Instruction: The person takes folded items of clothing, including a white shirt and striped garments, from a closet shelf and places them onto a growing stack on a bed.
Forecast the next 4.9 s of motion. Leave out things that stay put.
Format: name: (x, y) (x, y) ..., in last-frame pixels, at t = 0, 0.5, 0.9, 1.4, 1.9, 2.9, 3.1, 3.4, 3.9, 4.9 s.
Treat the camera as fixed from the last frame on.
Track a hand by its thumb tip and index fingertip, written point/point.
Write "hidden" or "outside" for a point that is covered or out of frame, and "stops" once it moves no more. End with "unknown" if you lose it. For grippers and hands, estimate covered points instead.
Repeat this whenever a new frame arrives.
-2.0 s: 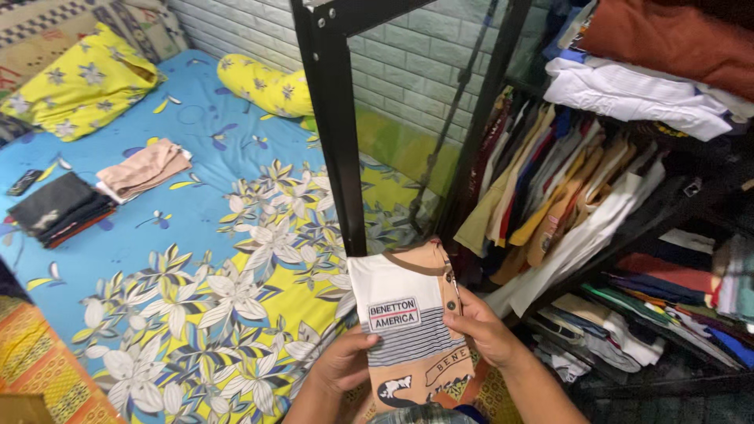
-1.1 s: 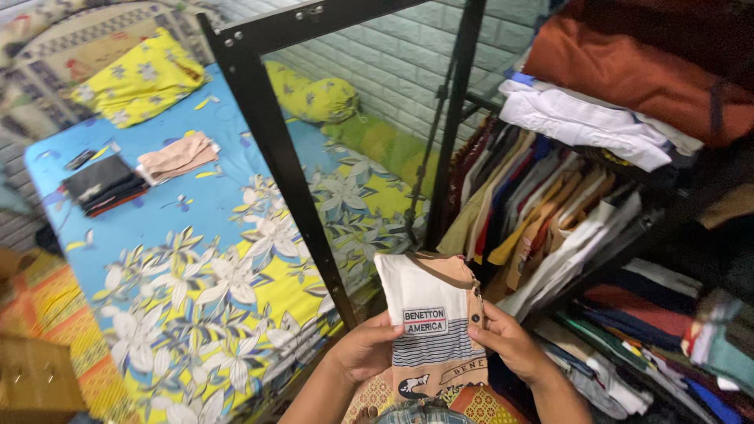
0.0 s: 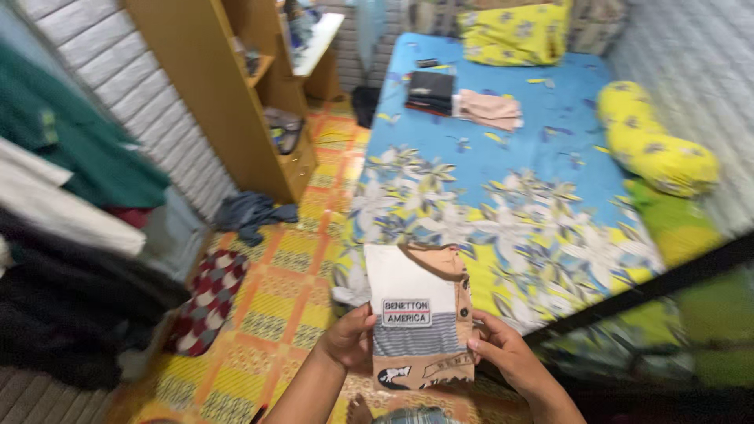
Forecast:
white and tan Benetton shirt: (418, 318) (288, 273) (236, 229) (226, 128) (248, 97) (341, 53) (363, 48) (384, 69) (428, 59) (429, 81)
left hand: (374, 318)/(409, 299) (234, 282)/(262, 257) (187, 243)/(210, 226) (174, 123)/(198, 119) (199, 77)/(228, 85) (314, 27)/(332, 38) (343, 25)/(357, 35) (376, 54)/(384, 66) (426, 46)/(430, 54) (417, 79)/(431, 73)
right hand: (470, 339)/(458, 312) (326, 265)/(314, 248) (260, 212)/(244, 201) (246, 125)/(239, 121) (265, 90)/(268, 89) (358, 58)/(364, 58) (376, 51)/(384, 52) (395, 64)/(404, 72) (427, 65)/(434, 69) (413, 95)/(427, 89)

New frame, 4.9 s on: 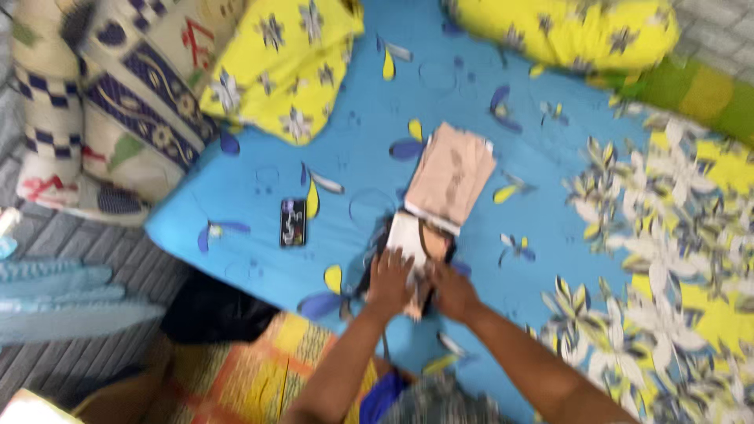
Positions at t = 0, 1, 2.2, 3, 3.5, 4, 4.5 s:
white and tan Benetton shirt: (415, 259) (399, 279) hidden hidden hidden hidden hidden
left hand: (412, 282)/(411, 252) (369, 325)/(341, 284) outside outside outside outside outside
right hand: (436, 299)/(427, 268) (485, 296)/(491, 254) outside outside outside outside outside

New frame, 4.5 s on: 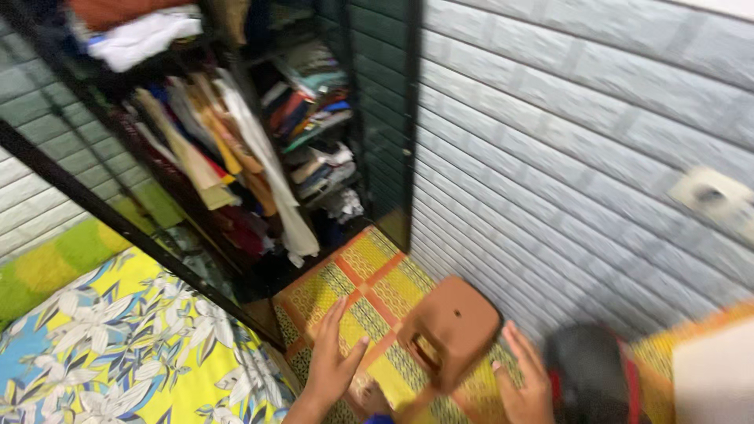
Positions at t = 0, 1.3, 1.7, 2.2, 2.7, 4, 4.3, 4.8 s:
navy, red and white striped polo shirt: (282, 108) (282, 108) (282, 108) (282, 108) (282, 108) (301, 116) (309, 125) (318, 132)
left hand: (367, 338)/(342, 297) (255, 242)/(243, 227) (278, 193)/(267, 181) (303, 161)/(290, 150) (303, 160)/(288, 148) (286, 135)/(305, 136) (280, 134)/(297, 130) (286, 123)/(303, 125)
right hand: (498, 363)/(507, 329) (312, 186)/(300, 172) (332, 139)/(326, 133) (324, 136)/(320, 139) (312, 137)/(315, 137) (316, 113)/(314, 113) (331, 121)/(324, 122) (356, 123)/(344, 139)

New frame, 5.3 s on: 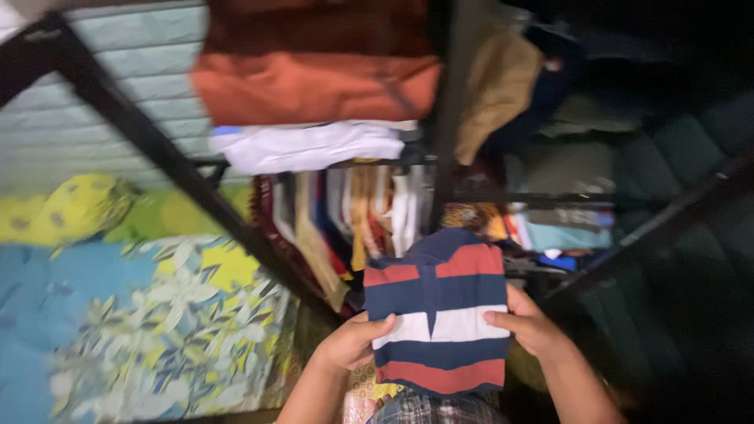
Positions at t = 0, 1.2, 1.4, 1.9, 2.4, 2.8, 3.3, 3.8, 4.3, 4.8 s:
navy, red and white striped polo shirt: (437, 316) (423, 328) (441, 331) (403, 410) outside outside outside outside outside outside
left hand: (391, 318)/(416, 311) (378, 334)/(400, 316) (399, 340)/(425, 323) outside/(388, 398) outside outside outside outside/(360, 402) outside/(384, 396) outside/(379, 400)
right hand: (486, 316)/(475, 283) (470, 301)/(451, 285) (481, 300)/(463, 287) (430, 337)/(415, 327) (384, 393)/(360, 378) (377, 413)/(359, 391) (417, 386)/(400, 372) (452, 360)/(430, 335) (496, 371)/(469, 343) (475, 377)/(445, 353)

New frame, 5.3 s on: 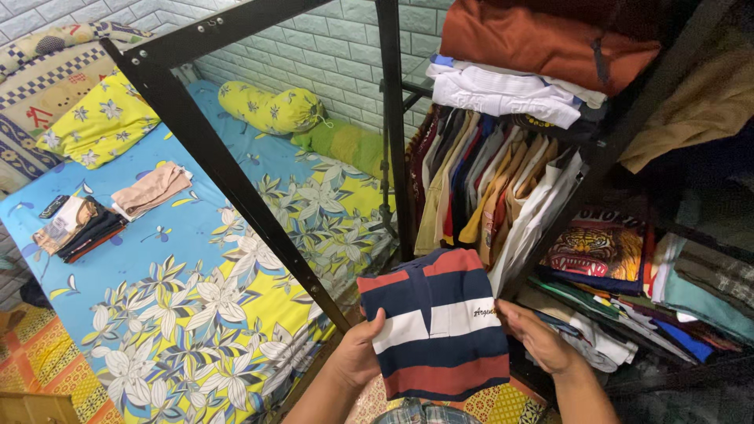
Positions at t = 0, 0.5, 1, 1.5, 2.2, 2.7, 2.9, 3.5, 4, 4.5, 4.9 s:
navy, red and white striped polo shirt: (435, 324) (461, 329) (467, 334) (460, 315) (467, 316) (472, 329) (474, 332) (474, 331) (438, 331) (368, 334) (325, 339)
left hand: (381, 311)/(412, 305) (403, 293)/(439, 298) (398, 284)/(440, 289) (375, 256)/(425, 251) (404, 266)/(436, 266) (411, 300)/(440, 296) (418, 310)/(447, 310) (424, 317)/(448, 311) (376, 325)/(414, 302) (295, 336)/(331, 315) (252, 337)/(287, 319)
right hand: (512, 312)/(488, 301) (489, 319)/(480, 294) (496, 327)/(484, 306) (498, 332)/(486, 308) (501, 328)/(491, 307) (507, 317)/(500, 297) (507, 315)/(500, 293) (508, 316)/(501, 293) (471, 311)/(462, 292) (402, 314)/(394, 293) (360, 319)/(356, 293)

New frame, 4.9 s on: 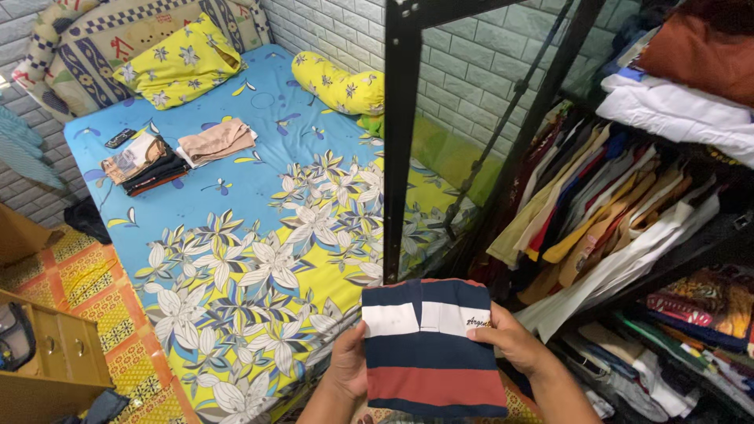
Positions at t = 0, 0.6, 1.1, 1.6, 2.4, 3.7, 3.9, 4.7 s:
navy, red and white striped polo shirt: (431, 342) (391, 338) (398, 327) (433, 315) (448, 337) (419, 332) (414, 330) (428, 325)
left hand: (363, 323)/(393, 312) (328, 314)/(361, 307) (340, 307)/(371, 303) (383, 301)/(406, 288) (395, 344)/(427, 333) (365, 326)/(399, 322) (361, 323)/(395, 319) (374, 316)/(404, 310)
right hand: (471, 329)/(460, 299) (425, 324)/(417, 295) (433, 310)/(422, 286) (478, 293)/(462, 271) (492, 297)/(467, 277) (467, 306)/(451, 283) (464, 305)/(448, 281) (476, 299)/(460, 277)

